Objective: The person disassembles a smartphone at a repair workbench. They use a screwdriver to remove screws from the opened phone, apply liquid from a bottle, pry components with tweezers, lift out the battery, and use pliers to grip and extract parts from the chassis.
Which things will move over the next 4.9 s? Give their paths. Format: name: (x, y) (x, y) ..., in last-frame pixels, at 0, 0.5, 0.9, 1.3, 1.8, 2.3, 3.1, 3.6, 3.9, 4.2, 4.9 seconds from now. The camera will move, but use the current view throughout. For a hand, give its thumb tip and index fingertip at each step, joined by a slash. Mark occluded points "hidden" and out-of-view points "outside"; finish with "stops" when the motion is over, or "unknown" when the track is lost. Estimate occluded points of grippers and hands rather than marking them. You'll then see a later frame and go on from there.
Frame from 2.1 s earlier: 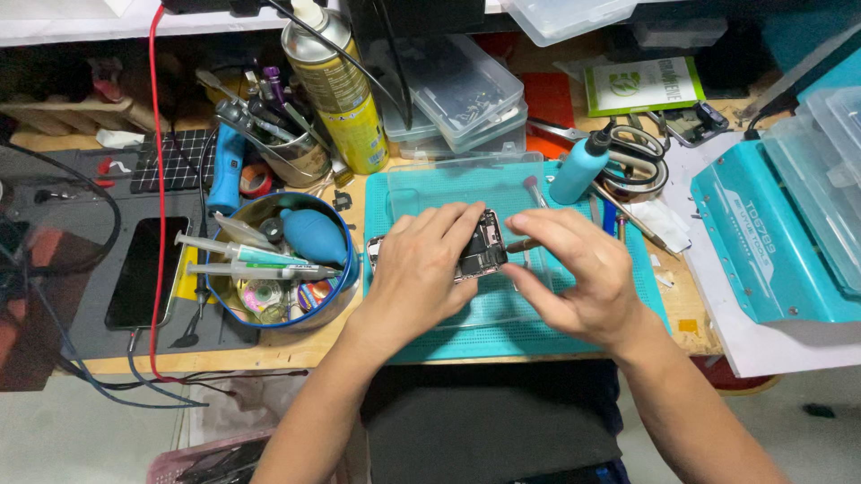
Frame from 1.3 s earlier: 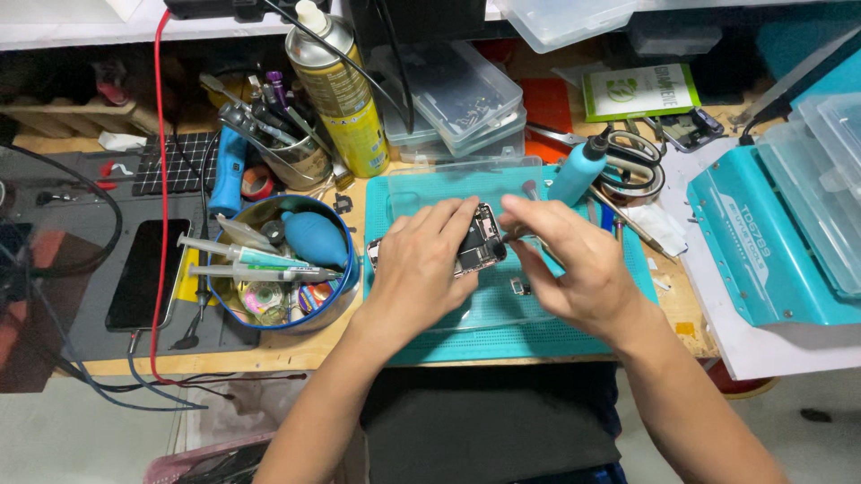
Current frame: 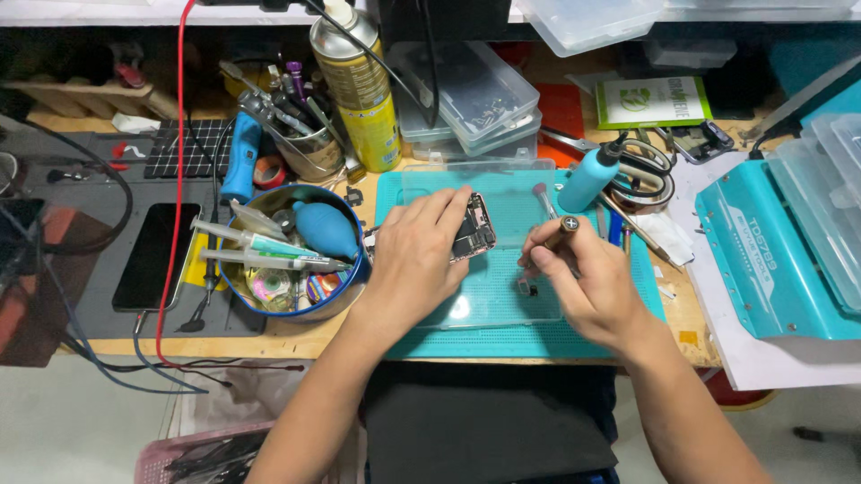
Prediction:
brass precision screwdriver: (554, 238) (536, 226) (518, 234) (523, 235) (508, 236) (521, 234) (505, 244) (509, 245) (509, 243) (513, 248) (561, 222)
left hand: (462, 260)/(466, 186) (475, 261)/(465, 179) (477, 259)/(468, 183) (475, 258)/(466, 181) (476, 250)/(475, 183) (476, 257)/(474, 184) (463, 264)/(471, 189) (467, 263)/(478, 189) (464, 261)/(475, 187) (464, 261)/(475, 187) (456, 262)/(458, 182)
right hand: (539, 251)/(538, 244) (504, 250)/(520, 221) (506, 242)/(511, 230) (505, 243)/(508, 222) (500, 247)/(501, 231) (510, 247)/(514, 229) (498, 263)/(488, 229) (501, 254)/(502, 237) (505, 257)/(507, 240) (511, 260)/(492, 230) (537, 228)/(537, 214)

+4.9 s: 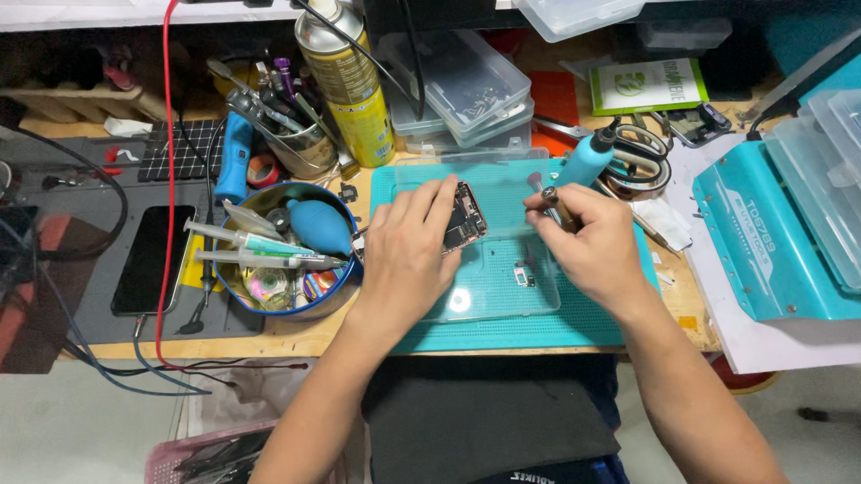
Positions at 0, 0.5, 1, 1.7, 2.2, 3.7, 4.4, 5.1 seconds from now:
opened rose-gold smartphone: (430, 229) (456, 246) (470, 244) (471, 243) (471, 241) (472, 254) (455, 243) (456, 237)
brass precision screwdriver: (558, 211) (539, 203) (531, 195) (530, 198) (526, 193) (527, 201) (531, 273) (500, 279)
left hand: (454, 255)/(452, 174) (454, 218)/(435, 172) (463, 225)/(451, 208) (465, 226)/(454, 210) (468, 226)/(455, 210) (464, 220)/(462, 200) (442, 209)/(441, 196) (443, 203)/(441, 189)
right hand: (534, 218)/(533, 204) (499, 210)/(496, 198) (496, 200)/(482, 188) (499, 199)/(484, 193) (486, 210)/(488, 201) (526, 202)/(508, 184) (511, 284)/(505, 266) (507, 292)/(503, 273)

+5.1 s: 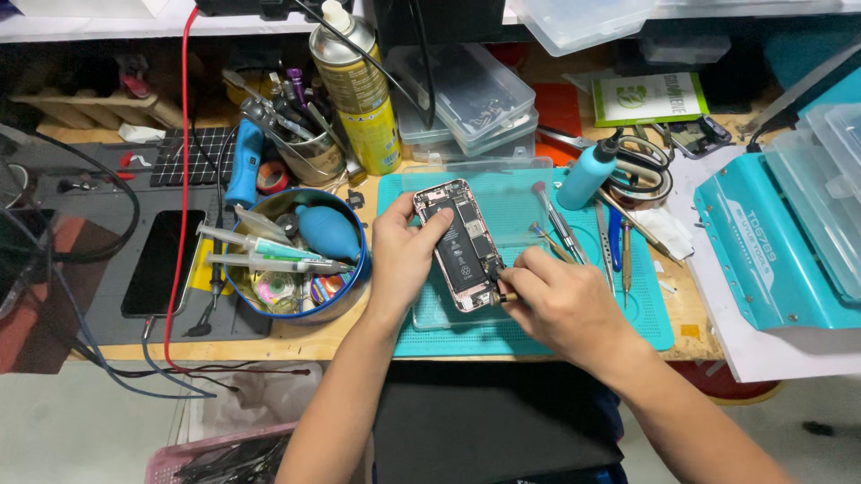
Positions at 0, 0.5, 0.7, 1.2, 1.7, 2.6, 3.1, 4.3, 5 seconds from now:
opened rose-gold smartphone: (460, 245) (441, 243) (427, 248) (425, 256) (429, 259) (476, 242) (491, 254) stops
brass precision screwdriver: (503, 286) (557, 195) (531, 179) (519, 203) (501, 204) (567, 234) (558, 224) (529, 225) (519, 209)
small black phone component: hidden (534, 203) (511, 197) (519, 223) (510, 230) stops
left hand: (448, 211)/(445, 197) (426, 213)/(421, 201) (410, 224)/(403, 208) (411, 232)/(403, 211) (413, 234)/(406, 214) (457, 233)/(449, 210) (487, 250)/(476, 220) (493, 254)/(484, 223) (486, 250)/(477, 216)
right hand: (510, 300)/(507, 280) (544, 204)/(551, 209) (517, 196)/(524, 192) (526, 225)/(524, 207) (519, 218)/(514, 206) (535, 241)/(547, 214) (526, 231)/(589, 185) (495, 230)/(540, 191) (488, 222)/(511, 161)

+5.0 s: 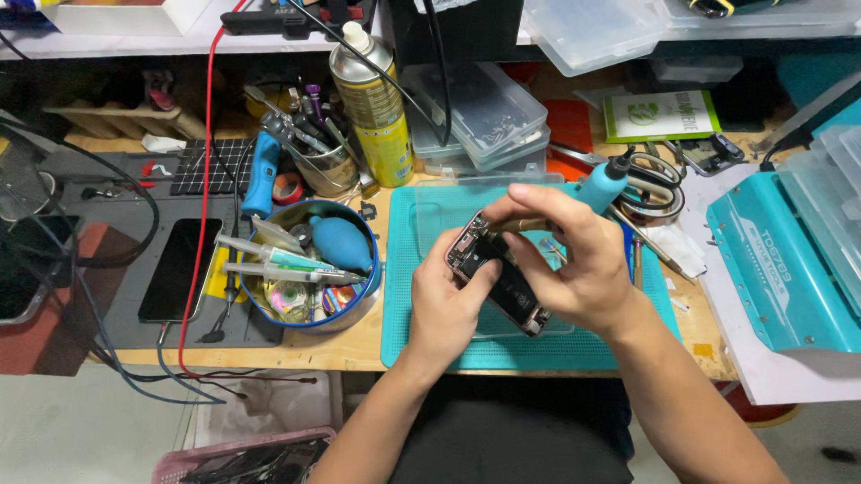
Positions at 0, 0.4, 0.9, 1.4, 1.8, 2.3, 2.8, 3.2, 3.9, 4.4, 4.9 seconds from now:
opened rose-gold smartphone: (499, 274) (500, 274) (497, 273) (495, 272) (492, 273) (445, 255) (440, 248) (474, 268) (497, 285) (437, 275) (451, 286)
brass precision screwdriver: (530, 225) (531, 216) (529, 216) (527, 216) (526, 211) (595, 223) (557, 255) (584, 253) (581, 223) (494, 271) (498, 283)
left hand: (496, 263)/(488, 230) (496, 261)/(488, 230) (494, 261)/(486, 231) (495, 261)/(487, 232) (492, 259)/(484, 230) (443, 247)/(430, 213) (438, 236)/(420, 193) (468, 244)/(449, 210) (492, 261)/(471, 227) (437, 246)/(417, 195) (455, 260)/(440, 204)
right hand: (499, 237)/(523, 178) (502, 231)/(537, 167) (498, 238)/(532, 169) (495, 237)/(536, 171) (496, 232)/(533, 169) (562, 236)/(586, 200) (544, 267)/(544, 263) (554, 251)/(563, 231) (559, 230)/(595, 186) (499, 293)/(500, 272) (496, 294)/(502, 277)

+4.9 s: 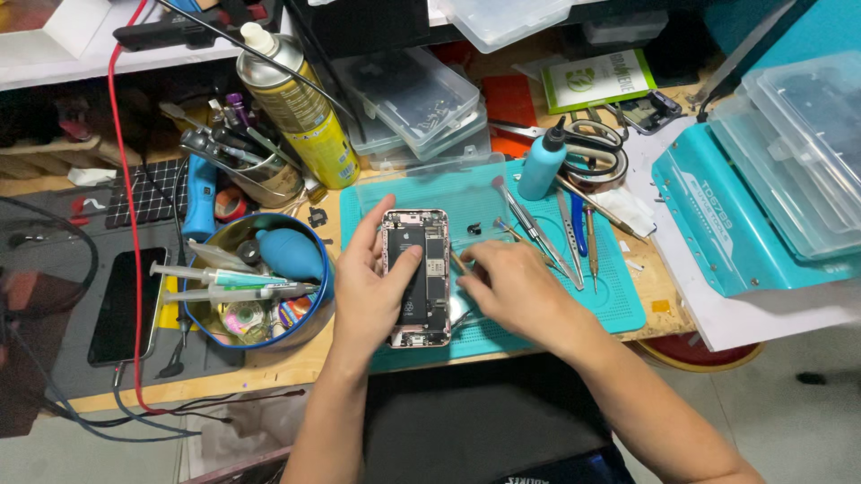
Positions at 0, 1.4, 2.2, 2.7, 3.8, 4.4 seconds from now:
opened rose-gold smartphone: (417, 278) (450, 287) (453, 288) (449, 290) (455, 281) (456, 235)
brass precision screwdriver: (464, 268) (543, 230) (518, 239) (559, 222) (485, 232) (510, 202)
left hand: (417, 252)/(394, 197) (446, 267)/(425, 228) (453, 269)/(431, 229) (445, 268)/(426, 227) (449, 259)/(428, 207) (434, 254)/(443, 224)
right hand: (464, 279)/(467, 261) (533, 232)/(570, 200) (507, 245)/(541, 221) (550, 220)/(600, 204) (476, 240)/(467, 217) (487, 215)/(482, 207)

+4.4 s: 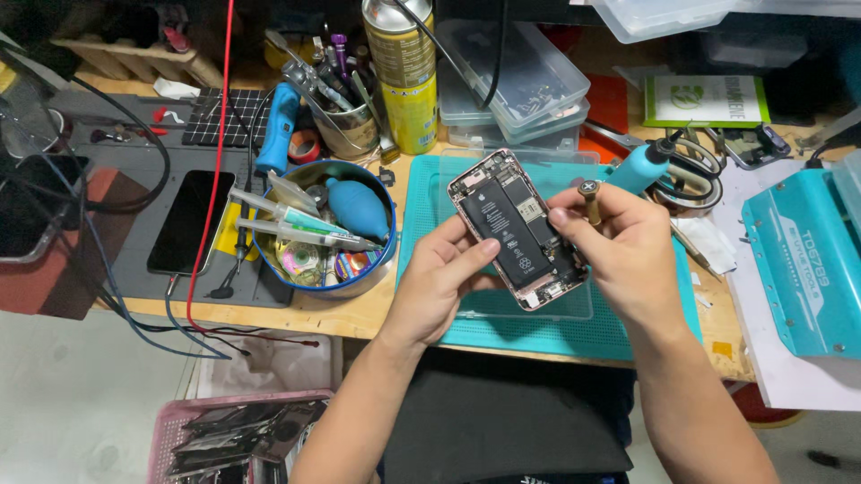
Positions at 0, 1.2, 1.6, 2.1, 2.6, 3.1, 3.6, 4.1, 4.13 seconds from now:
opened rose-gold smartphone: (518, 230) (459, 214) (504, 229) (511, 224) (508, 226) (510, 236) (492, 232) (485, 222) (485, 222)
brass precision screwdriver: (592, 208) (543, 294) stops
flat silver metal pry tool: hidden hidden hidden (704, 200) (644, 275) (616, 299) (596, 292) (542, 322) (544, 322)
left hand: (492, 243)/(507, 215) (447, 235)/(449, 184) (466, 193)/(528, 193) (502, 272)/(491, 173) (493, 282)/(487, 174) (502, 296)/(499, 184) (502, 292)/(483, 186) (500, 258)/(464, 187) (499, 257)/(463, 186)
right hand: (556, 217)/(552, 207) (584, 248)/(588, 239) (603, 270)/(615, 268) (668, 228)/(676, 223) (581, 270)/(586, 261) (568, 292)/(564, 280) (543, 280)/(552, 273) (523, 274)/(526, 271) (523, 274)/(527, 271)

